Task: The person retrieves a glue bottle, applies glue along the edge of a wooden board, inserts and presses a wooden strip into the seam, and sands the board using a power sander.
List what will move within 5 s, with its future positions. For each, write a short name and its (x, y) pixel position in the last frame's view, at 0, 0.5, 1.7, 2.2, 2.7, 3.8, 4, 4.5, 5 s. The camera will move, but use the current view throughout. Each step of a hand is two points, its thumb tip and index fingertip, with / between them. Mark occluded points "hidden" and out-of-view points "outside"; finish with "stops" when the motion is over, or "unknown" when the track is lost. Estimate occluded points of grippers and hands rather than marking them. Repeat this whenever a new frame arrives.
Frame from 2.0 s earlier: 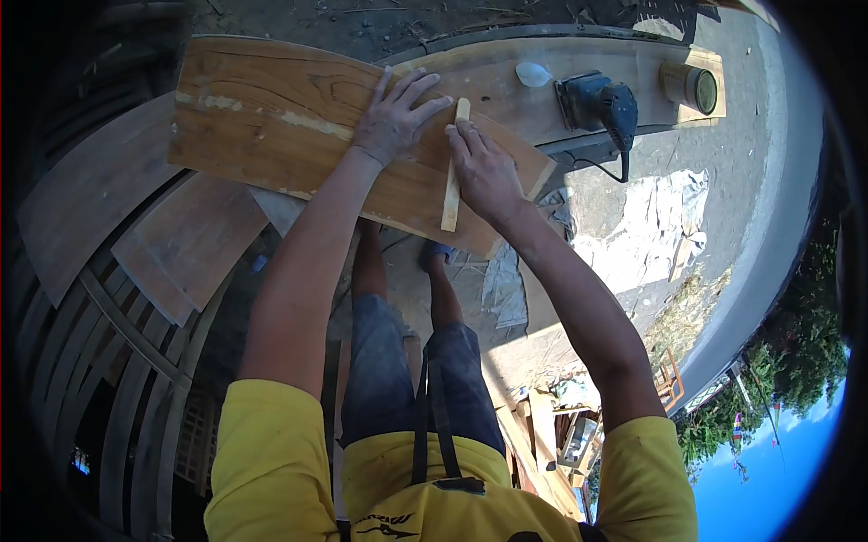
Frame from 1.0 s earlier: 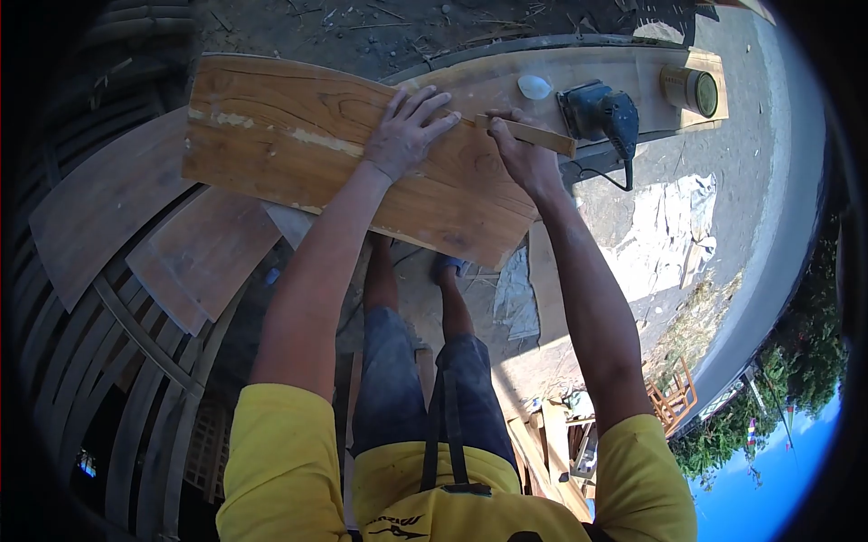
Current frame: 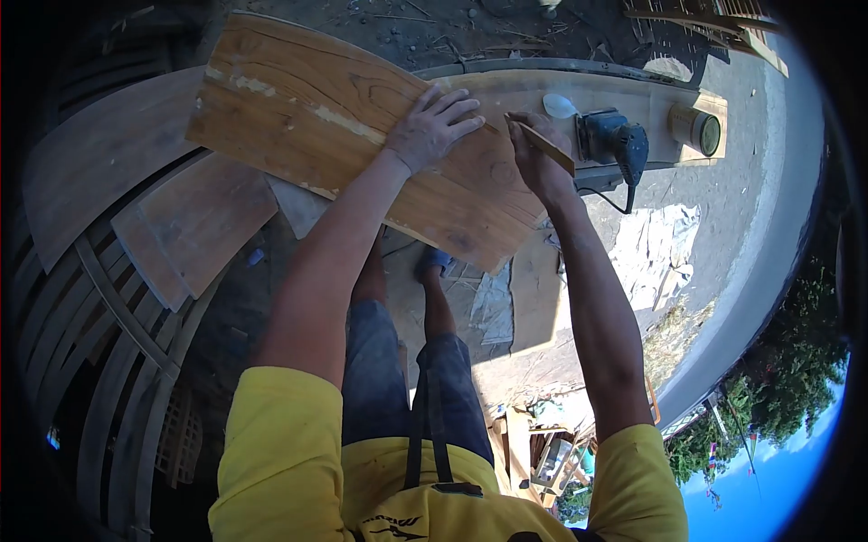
wooden board with pale filler streak: (364, 134) (363, 138) (374, 135) (366, 140) (372, 140) (390, 139) (398, 145) (398, 144) (392, 139)
thin wooden strip: (542, 145) (512, 176) (511, 174) (523, 173) (516, 175) (513, 179) (523, 179) stops
right hand: (508, 128)/(507, 118) (503, 155)/(495, 133) (511, 160)/(498, 133) (498, 152)/(501, 133) (500, 156)/(500, 134) (500, 154)/(501, 137) (508, 155)/(507, 137) stops

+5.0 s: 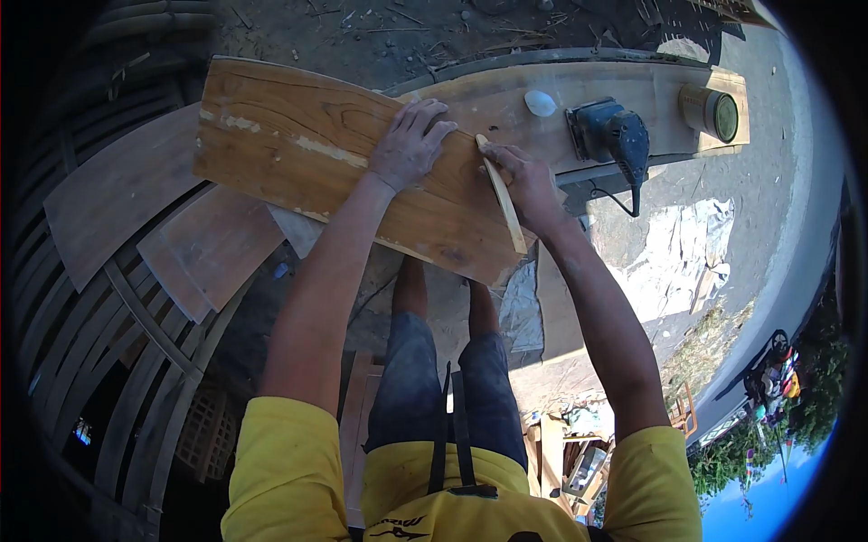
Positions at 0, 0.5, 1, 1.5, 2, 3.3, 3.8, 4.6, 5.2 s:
wooden board with pale filler streak: (364, 163) (354, 168) (344, 163) (352, 160) (350, 159) (347, 160) (348, 161) (351, 160) (363, 162)
thin wooden strip: (503, 194) (503, 194) (501, 196) (501, 192) (497, 193) (498, 190) (498, 190) (507, 190) (529, 189)
left hand: (436, 139)/(452, 122) outside (450, 168)/(440, 126) (453, 164)/(456, 129) (452, 164)/(458, 131) (451, 164)/(460, 131) (452, 164)/(447, 121) (452, 164)/(457, 128) (450, 164)/(467, 135)

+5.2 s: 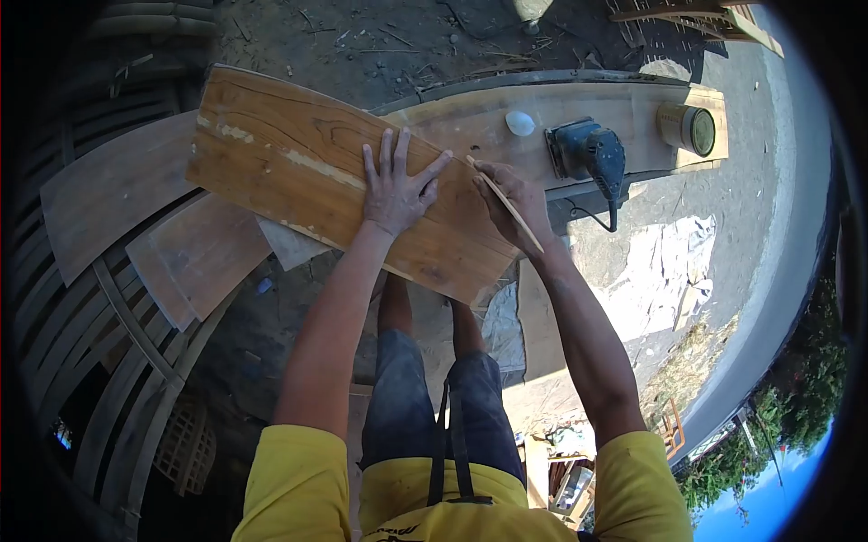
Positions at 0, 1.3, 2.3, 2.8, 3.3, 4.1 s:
wooden board with pale filler streak: (350, 178) (374, 187) (370, 190) (336, 173) (404, 181) (416, 170)
thin wooden strip: (507, 205) (627, 116) stops
small white glue bottle: (519, 123) (606, 142) (658, 151) stops
dark teal power sander: (589, 153) (589, 153) (575, 147) (655, 212) (470, 198) (315, 146)
left hand: (433, 182)/(449, 153) (435, 182)/(450, 152) (337, 119)/(322, 79) (260, 132)/(227, 145) (342, 220)/(348, 247) (423, 283)/(417, 282)
right hand: (480, 182)/(480, 165) (591, 142)/(607, 138) (585, 172)/(622, 133) (674, 236)/(717, 222) (468, 242)/(516, 186) (279, 191)/(267, 139)

